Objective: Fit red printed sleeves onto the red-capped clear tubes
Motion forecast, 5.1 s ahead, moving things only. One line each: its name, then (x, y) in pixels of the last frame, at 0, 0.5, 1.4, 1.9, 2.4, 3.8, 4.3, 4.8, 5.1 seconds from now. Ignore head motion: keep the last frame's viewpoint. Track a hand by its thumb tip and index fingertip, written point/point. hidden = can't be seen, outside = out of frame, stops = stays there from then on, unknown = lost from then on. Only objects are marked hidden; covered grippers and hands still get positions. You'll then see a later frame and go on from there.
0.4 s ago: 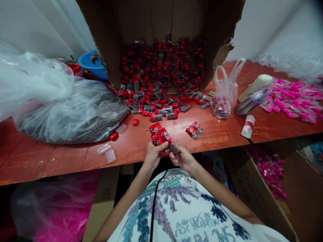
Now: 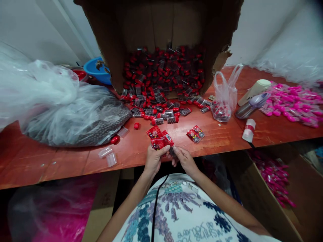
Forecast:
stack of red printed sleeves: (157, 139) (158, 140) (155, 141) (158, 140) (158, 140) (160, 141) (158, 141) (159, 142) (173, 151)
red-capped clear tube: (171, 148) (171, 148) (175, 145) (174, 147) (171, 145) (172, 147) (170, 146) (179, 141) (186, 135)
left hand: (170, 147)/(164, 147) (172, 147)/(167, 146) (167, 146)/(163, 142) (172, 147)/(167, 145) (169, 145)/(166, 142) (171, 146)/(168, 145) (170, 146)/(167, 144) (168, 143)/(168, 142) (179, 151)/(179, 152)
right hand: (175, 149)/(169, 153) (173, 151)/(168, 152) (175, 150)/(176, 138) (173, 152)/(173, 143) (174, 151)/(173, 141) (173, 153)/(174, 146) (172, 154)/(171, 144) (184, 146)/(183, 137) (180, 140)/(178, 139)

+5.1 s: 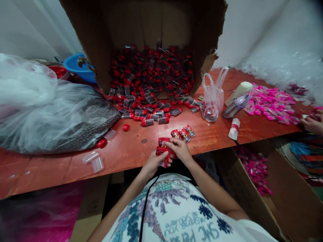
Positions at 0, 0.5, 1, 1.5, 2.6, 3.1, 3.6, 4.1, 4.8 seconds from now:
stack of red printed sleeves: (163, 153) (153, 145) (146, 144) (140, 145) (144, 139) (145, 139) (148, 139) (150, 140) (158, 141)
red-capped clear tube: (164, 120) (164, 120) (159, 121) (159, 136) (160, 143) (163, 144) (164, 144) (166, 144) (171, 145)
left hand: (169, 153)/(170, 153) (160, 147)/(159, 142) (152, 143)/(149, 141) (144, 138)/(142, 138) (156, 139)/(151, 137) (158, 141)/(153, 133) (160, 143)/(156, 137) (162, 145)/(157, 134) (169, 146)/(166, 142)
right hand: (171, 141)/(169, 140) (161, 142)/(162, 136) (155, 124)/(159, 120) (160, 143)/(155, 137) (166, 150)/(161, 139) (165, 150)/(164, 140) (165, 150)/(165, 141) (166, 149)/(166, 141) (167, 149)/(168, 140)

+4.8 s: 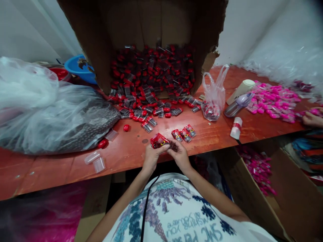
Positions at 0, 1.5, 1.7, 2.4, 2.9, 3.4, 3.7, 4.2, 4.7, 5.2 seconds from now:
stack of red printed sleeves: (158, 141) (159, 147) (156, 147) (134, 151) (139, 148) (141, 146) (141, 144) (144, 143) (148, 141) (148, 142)
red-capped clear tube: (171, 145) (173, 135) (177, 136) stops
red-capped clear tube: (147, 126) (147, 126) (147, 126) (145, 128) (156, 142) (154, 147) (157, 146) (158, 144) (165, 146) (166, 145)
left hand: (169, 146)/(166, 142) (165, 145)/(164, 142) (162, 144)/(160, 141) (138, 143)/(136, 144) (142, 140)/(140, 141) (148, 140)/(144, 140) (151, 141)/(148, 141) (156, 144)/(151, 139) (160, 147)/(154, 134) (161, 145)/(158, 141)
right hand: (167, 149)/(168, 140) (178, 141)/(179, 135) (177, 141)/(178, 134) (146, 134)/(144, 127) (160, 147)/(156, 138) (162, 152)/(156, 145) (163, 151)/(158, 143) (165, 151)/(159, 144) (165, 150)/(164, 144) (165, 149)/(164, 143)

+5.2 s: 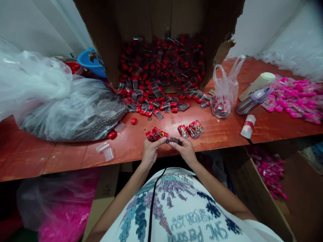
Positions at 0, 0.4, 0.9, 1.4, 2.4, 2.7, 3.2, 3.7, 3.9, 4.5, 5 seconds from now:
stack of red printed sleeves: (154, 135) (158, 136) (163, 137) (162, 136) (148, 135) (155, 134) (153, 131) (156, 132) (158, 131) (162, 132) (160, 134)
red-capped clear tube: (158, 114) (158, 114) (158, 114) (158, 114) (166, 127) (169, 133) (168, 136) (172, 136) (174, 137) (177, 138) (173, 135)
left hand: (166, 139)/(164, 135) (168, 140)/(166, 137) (173, 142)/(170, 136) (170, 137)/(168, 133) (152, 130)/(151, 130) (159, 129)/(158, 129) (161, 130)/(158, 130) (168, 136)/(162, 130) (171, 137)/(166, 132) (172, 136)/(168, 131) (169, 136)/(167, 133)
right hand: (171, 143)/(170, 137) (172, 142)/(171, 135) (174, 141)/(173, 135) (175, 140)/(173, 134) (165, 131)/(163, 123) (171, 138)/(167, 130) (170, 142)/(168, 134) (173, 142)/(171, 134) (172, 143)/(173, 133) (174, 142)/(177, 131) (176, 141)/(177, 134)

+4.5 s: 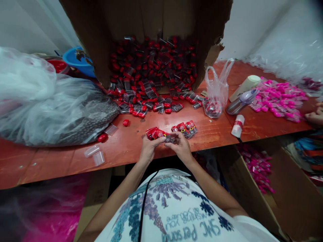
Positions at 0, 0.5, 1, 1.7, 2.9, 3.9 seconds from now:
stack of red printed sleeves: (154, 134) (153, 136) (146, 136) (139, 140) (141, 135) (145, 133)
red-capped clear tube: (177, 108) (177, 108) (177, 108) (176, 113) (160, 139) (160, 136)
left hand: (164, 138)/(160, 133) (161, 138)/(160, 135) (154, 136)/(151, 134) (143, 133)/(140, 135) (152, 134)/(147, 134) (156, 134)/(153, 131)
right hand: (166, 144)/(170, 133) (169, 142)/(170, 135) (157, 138)/(153, 133) (175, 116)/(174, 112) (160, 144)/(160, 136) (160, 141)/(162, 134)

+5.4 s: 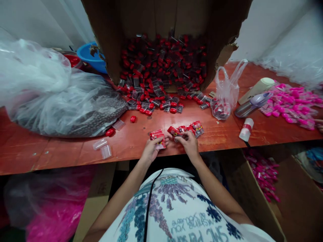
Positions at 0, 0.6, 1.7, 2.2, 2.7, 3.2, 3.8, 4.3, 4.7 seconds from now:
stack of red printed sleeves: (157, 138) (153, 133) (148, 135) (149, 134) (150, 130) (152, 131) (155, 131) (157, 131) (158, 130)
red-capped clear tube: (179, 109) (179, 109) (181, 109) (166, 134) (168, 135) (170, 137) (170, 136) (173, 137) (175, 138)
left hand: (165, 138)/(164, 135) (161, 133)/(158, 131) (155, 130)/(152, 132) (157, 129)/(154, 130) (161, 131)/(157, 130) (165, 136)/(159, 127) (167, 136)/(164, 132) stops
right hand: (177, 137)/(181, 133) (165, 135)/(162, 128) (180, 111)/(181, 104) (165, 139)/(165, 127) (165, 141)/(167, 132) (166, 141)/(167, 135) (169, 140)/(169, 134) (172, 143)/(172, 131) (172, 142)/(172, 133)

